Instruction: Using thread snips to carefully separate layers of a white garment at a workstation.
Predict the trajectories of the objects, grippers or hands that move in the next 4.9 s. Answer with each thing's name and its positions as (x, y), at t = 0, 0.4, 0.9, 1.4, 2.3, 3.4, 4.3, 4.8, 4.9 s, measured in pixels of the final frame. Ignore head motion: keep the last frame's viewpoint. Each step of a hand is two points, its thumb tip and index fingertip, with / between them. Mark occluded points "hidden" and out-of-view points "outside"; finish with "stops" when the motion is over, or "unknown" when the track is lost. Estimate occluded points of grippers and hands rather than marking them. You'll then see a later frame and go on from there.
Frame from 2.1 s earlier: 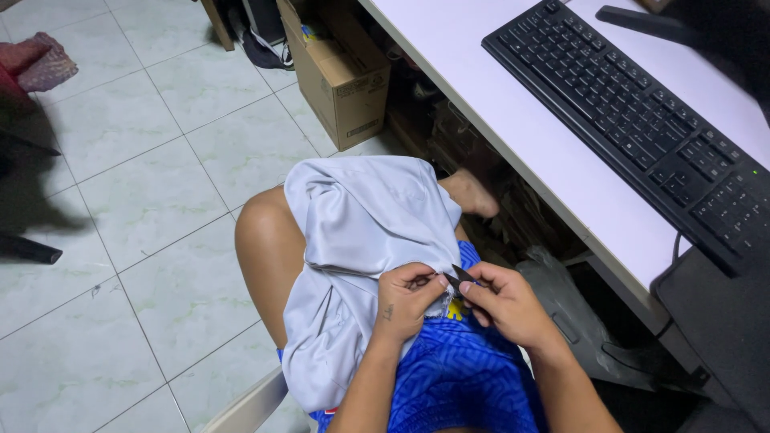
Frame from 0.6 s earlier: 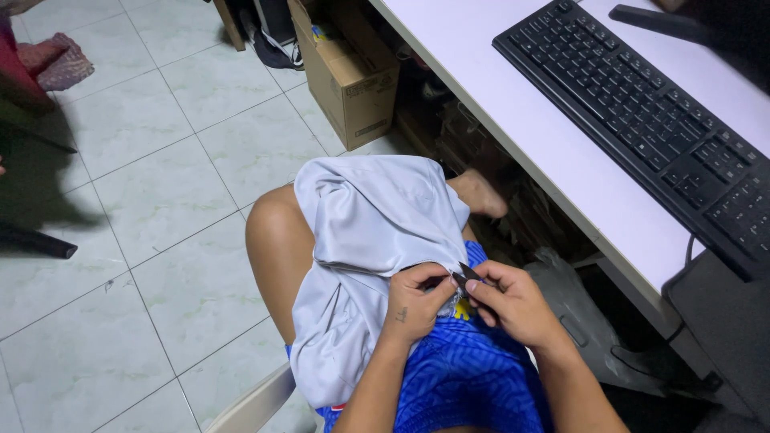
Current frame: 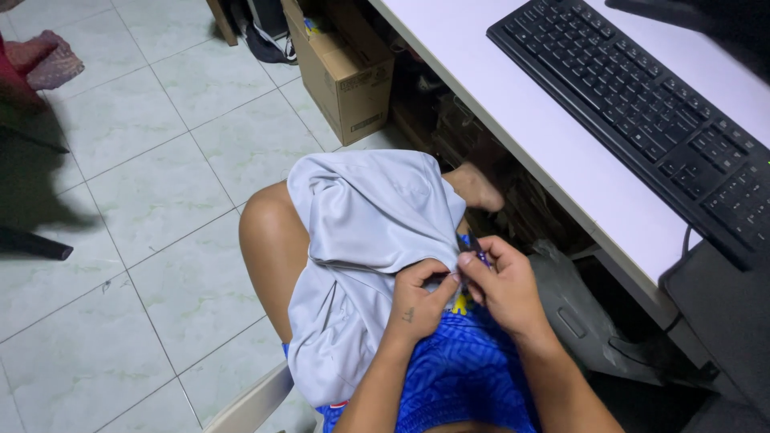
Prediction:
thread snips with blue handle: (474, 251) (477, 259) (475, 280) (473, 280) (473, 277) (470, 256) (474, 275) stops
left hand: (458, 274)/(459, 276) (455, 271)/(455, 276) (446, 270)/(450, 276) (442, 268)/(447, 276) (448, 269)/(450, 275) (449, 268)/(449, 276) (455, 274)/(456, 275) stops
right hand: (463, 260)/(463, 257) (467, 268)/(467, 260) (470, 284)/(465, 283) (467, 285)/(462, 284) (466, 285)/(460, 284) (459, 268)/(459, 264) (469, 280)/(464, 288) stops

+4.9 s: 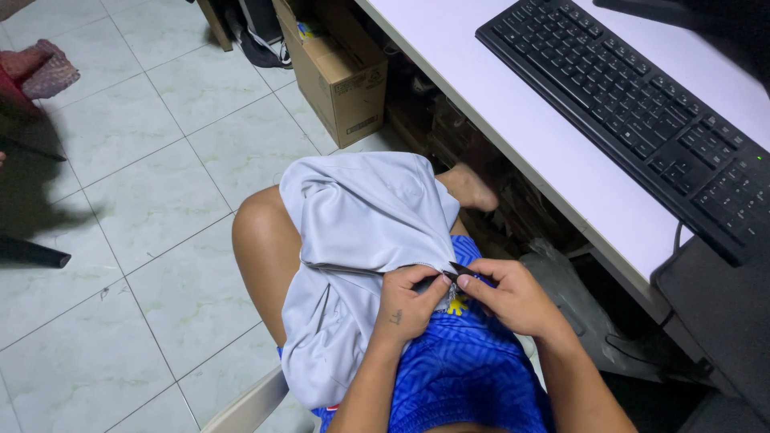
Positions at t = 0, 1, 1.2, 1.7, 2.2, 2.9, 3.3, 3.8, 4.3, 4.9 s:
thread snips with blue handle: (467, 275) (461, 257) (465, 256) (476, 281) (475, 278) (469, 260) (473, 265) (476, 281) stops
left hand: (449, 275)/(452, 275) (453, 281)/(452, 285) (450, 278)/(448, 278) (454, 277)/(451, 277) (454, 277)/(453, 277) (467, 284)/(469, 289) (461, 275)/(456, 284) (456, 282)/(458, 291) (457, 286)/(458, 296) (459, 286)/(459, 298)
right hand: (462, 281)/(459, 290) (443, 269)/(447, 257) (443, 272)/(451, 263) (477, 278)/(471, 282) (475, 274)/(468, 279) (472, 252)/(466, 255) (469, 272)/(468, 265) (474, 284)/(470, 286) stops

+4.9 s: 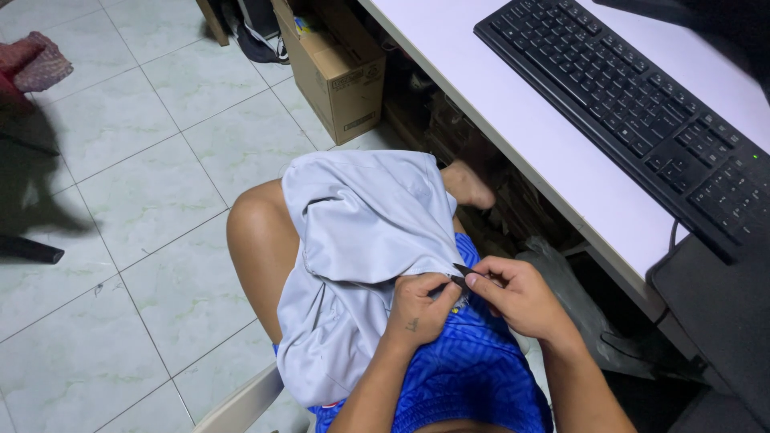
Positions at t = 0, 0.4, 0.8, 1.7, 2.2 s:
thread snips with blue handle: (474, 278) (459, 263) (485, 262) (481, 281) (480, 282)
left hand: (457, 282)/(457, 295) (477, 304)/(468, 312) (468, 279)/(463, 288) (462, 280)/(465, 285) (463, 283)/(464, 293)
right hand: (471, 281)/(466, 285) (455, 259)/(453, 263) (470, 274)/(472, 257) (475, 282)/(473, 288) (475, 283)/(474, 292)

